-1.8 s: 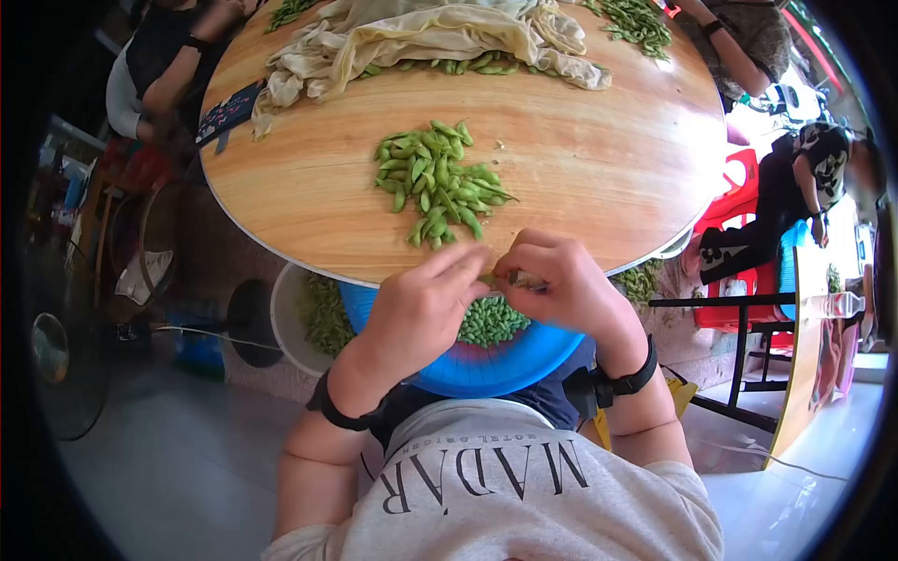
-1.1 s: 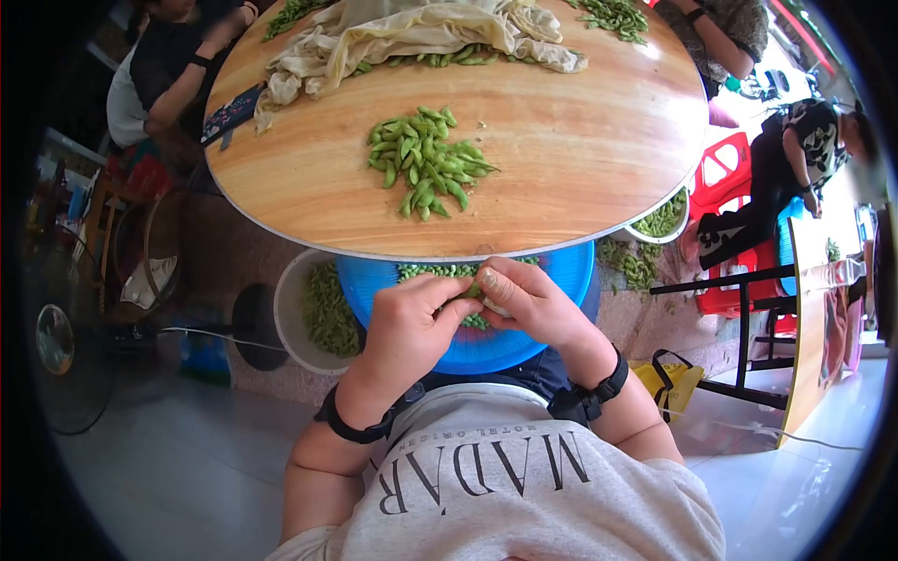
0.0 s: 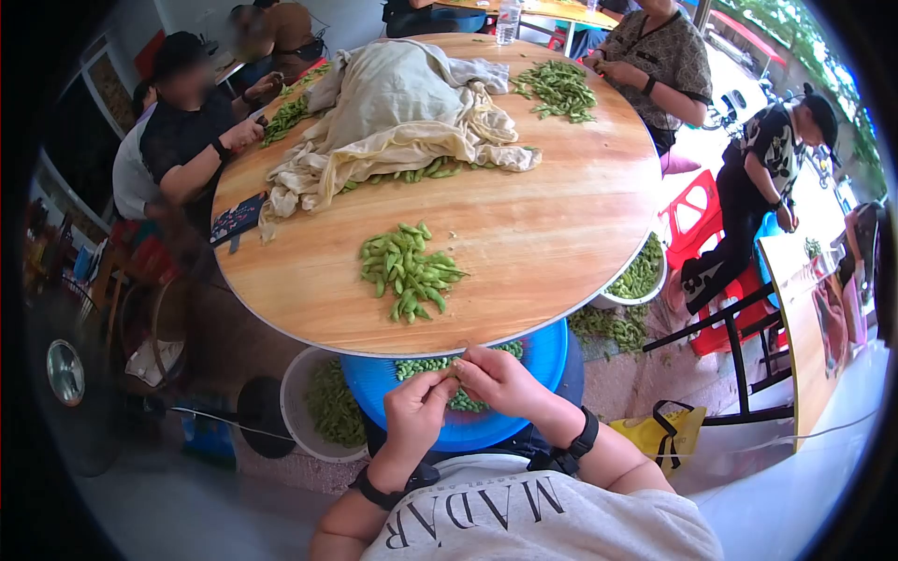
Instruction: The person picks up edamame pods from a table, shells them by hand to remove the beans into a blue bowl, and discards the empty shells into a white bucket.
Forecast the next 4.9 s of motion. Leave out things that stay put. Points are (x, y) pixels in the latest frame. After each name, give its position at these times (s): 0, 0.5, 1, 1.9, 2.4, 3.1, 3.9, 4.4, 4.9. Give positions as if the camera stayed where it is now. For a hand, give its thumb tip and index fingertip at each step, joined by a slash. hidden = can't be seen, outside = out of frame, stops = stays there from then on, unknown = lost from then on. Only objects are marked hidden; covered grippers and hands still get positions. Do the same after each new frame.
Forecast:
green edamame pod: (452, 370) (449, 372) (446, 361) (449, 393) (434, 376) (439, 380) hidden hidden hidden
green edamame pod: (435, 299) (435, 299) (435, 299) (435, 299) (435, 299) (435, 299) (441, 302) (447, 361) (447, 380)
left hand: (450, 381)/(451, 376) (439, 366)/(445, 375) (441, 371)/(444, 360) (440, 401)/(445, 396) (439, 386)/(436, 371) (439, 392)/(436, 376) (420, 346)/(422, 327) (443, 373)/(439, 363) (446, 397)/(438, 380)
right hand: (456, 367)/(461, 382) (459, 369)/(462, 382) (447, 369)/(451, 360) (458, 398)/(456, 383) (449, 384)/(449, 379) (450, 359)/(453, 391) (449, 311)/(454, 317) (456, 338)/(455, 370) (458, 358)/(459, 390)

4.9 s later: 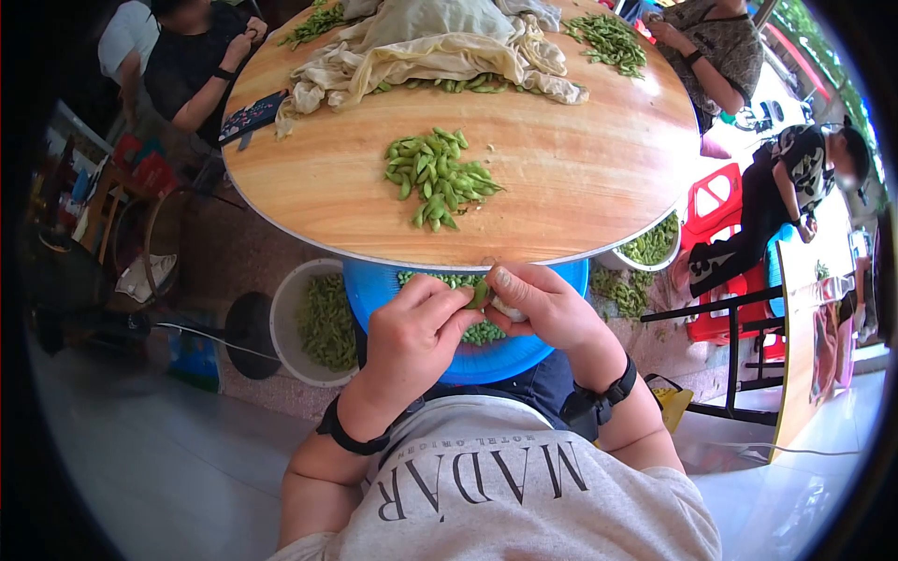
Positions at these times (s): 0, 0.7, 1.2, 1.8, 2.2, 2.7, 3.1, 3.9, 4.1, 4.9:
green edamame pod: (478, 295) (466, 300) (462, 308) (460, 320) (465, 329) hidden hidden hidden hidden hidden
green edamame pod: hidden hidden hidden hidden hidden hidden (443, 198) (485, 284) (480, 291) (456, 323)
left hand: (475, 314)/(471, 292) (457, 292)/(463, 290) (456, 308)/(458, 313) (450, 319)/(446, 308) (463, 331)/(460, 310) (340, 308)/(333, 305) (407, 218)/(406, 192) (475, 297)/(474, 281) (478, 302)/(475, 286) (449, 321)/(456, 329)
right hand: (499, 268)/(491, 308) (470, 303)/(480, 302) (467, 311)/(477, 298) (471, 323)/(475, 304) (467, 332)/(466, 327) (455, 210)/(457, 204) (455, 204)/(453, 197) (496, 258)/(487, 295) (489, 274)/(486, 302) (463, 327)/(465, 317)

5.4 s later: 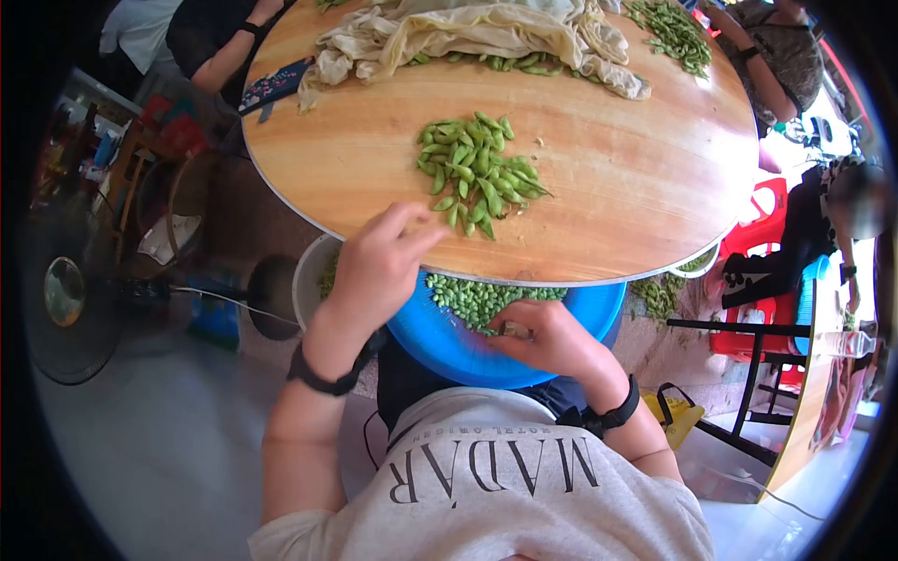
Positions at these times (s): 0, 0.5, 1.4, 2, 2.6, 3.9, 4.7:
green edamame pod: hidden (455, 216) (486, 358) (500, 360) (481, 342) hidden hidden
short green edamame pod: (443, 205) (443, 205) (443, 205) (443, 205) (443, 205) (428, 214) (427, 219)
left hand: (417, 243)/(436, 230) (447, 227)/(448, 218) (483, 361)/(483, 359) (495, 362)/(494, 359) (475, 347)/(475, 328) (426, 220)/(420, 210) (497, 329)/(497, 301)
right hand: (500, 342)/(500, 326) (570, 309)/(569, 300) (494, 349)/(491, 374) (503, 355)/(504, 371) (486, 355)/(490, 342) (532, 320)/(530, 305) (536, 300)/(516, 328)

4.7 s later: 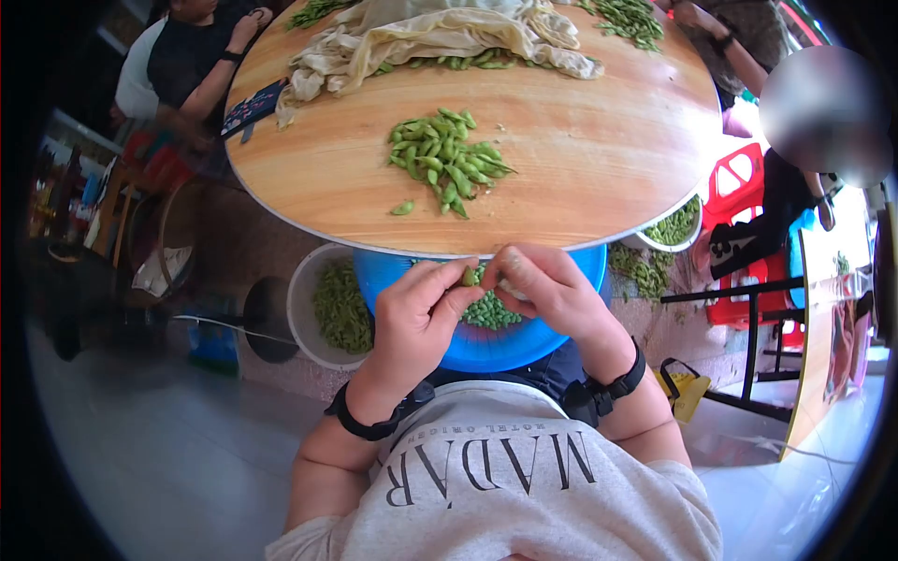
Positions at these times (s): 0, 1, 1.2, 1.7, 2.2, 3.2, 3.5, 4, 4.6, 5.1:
green edamame pod: (473, 275) (473, 285) (477, 286) (469, 294) hidden hidden hidden hidden hidden hidden
green edamame pod: hidden hidden hidden hidden hidden (467, 241) (474, 274) (474, 294) (461, 310) (460, 311)
left hand: (474, 291)/(470, 264) (472, 298)/(473, 283) (476, 298)/(474, 287) (461, 276)/(471, 285) (440, 296)/(441, 288) (462, 255)/(456, 240) (469, 289)/(467, 273) (467, 306)/(465, 290) (449, 307)/(458, 306) (455, 317)/(462, 318)
right hand: (505, 256)/(492, 289) (478, 277)/(476, 301) (482, 283)/(488, 301) (471, 297)/(487, 301) (478, 308)/(476, 292) (497, 215)/(478, 258) (492, 247)/(484, 289) (482, 273)/(479, 305) (461, 312)/(472, 319) (468, 322)/(468, 307)

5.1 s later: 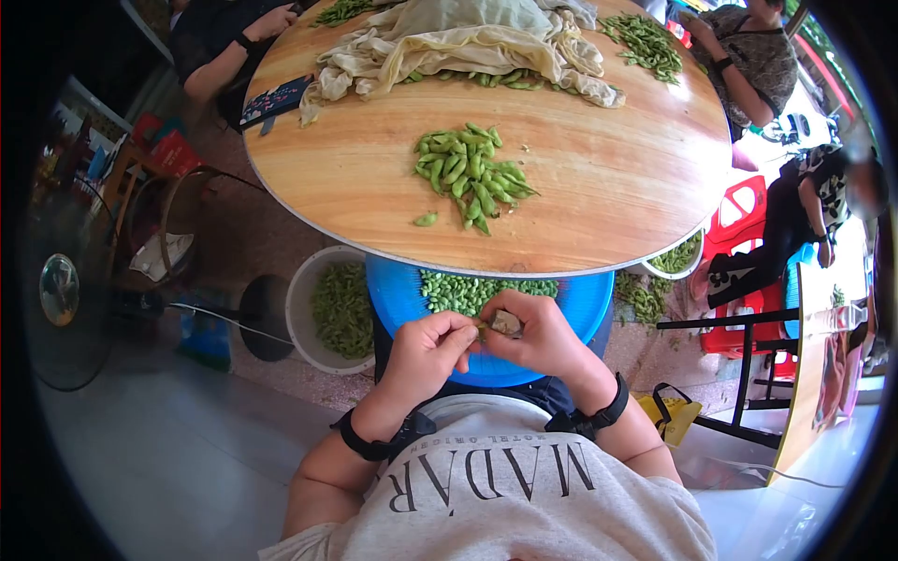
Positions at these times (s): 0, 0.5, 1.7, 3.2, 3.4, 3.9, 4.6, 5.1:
green edamame pod: (478, 325) (348, 296) hidden hidden hidden hidden hidden hidden
green edamame pod: hidden (464, 189) (505, 285) (494, 300) (485, 312) (471, 316) hidden hidden
green edamame pod: hidden hidden hidden hidden hidden hidden (488, 167) (496, 263)
left hand: (474, 331)/(480, 332) (366, 291)/(361, 276) (498, 302)/(500, 281) (481, 305)/(488, 310) (477, 313)/(480, 323) (464, 318)/(467, 326) (391, 252)/(385, 227) (486, 288)/(483, 272)
right hand: (486, 336)/(487, 322) (479, 194)/(478, 189) (523, 261)/(511, 302) (507, 305)/(512, 294) (480, 332)/(488, 308) (484, 326)/(484, 311) (497, 177)/(508, 179) (523, 239)/(503, 276)

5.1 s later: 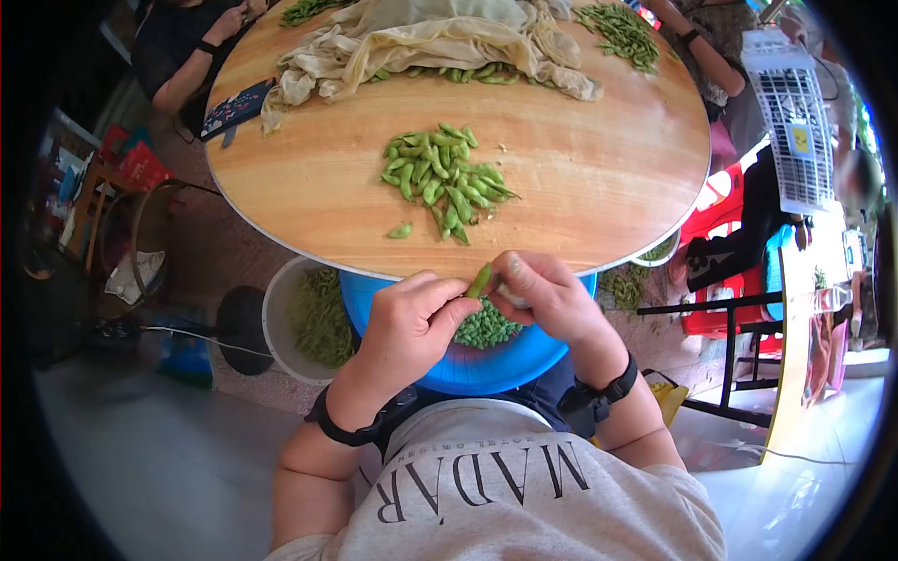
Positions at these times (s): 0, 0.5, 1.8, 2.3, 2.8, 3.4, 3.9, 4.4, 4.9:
green edamame pod: (480, 280) (493, 310) (472, 350) (409, 327) hidden hidden hidden hidden hidden
green edamame pod: hidden hidden hidden hidden (502, 181) (499, 280) (519, 315) (502, 298) (476, 305)
left hand: (471, 307)/(467, 290) (484, 328)/(488, 313) (468, 345)/(470, 354) (402, 339)/(401, 331) (389, 288)/(390, 272) (500, 303)/(495, 282) (514, 329)/(522, 314) (481, 294)/(496, 302) (466, 318)/(471, 311)
right hand: (509, 254)/(488, 293) (507, 286)/(506, 321) (469, 361)/(479, 333) (523, 329)/(515, 318) (520, 202)/(523, 197) (523, 260)/(504, 294) (533, 298)/(523, 321) (506, 318)/(505, 322) (490, 311)/(494, 298)

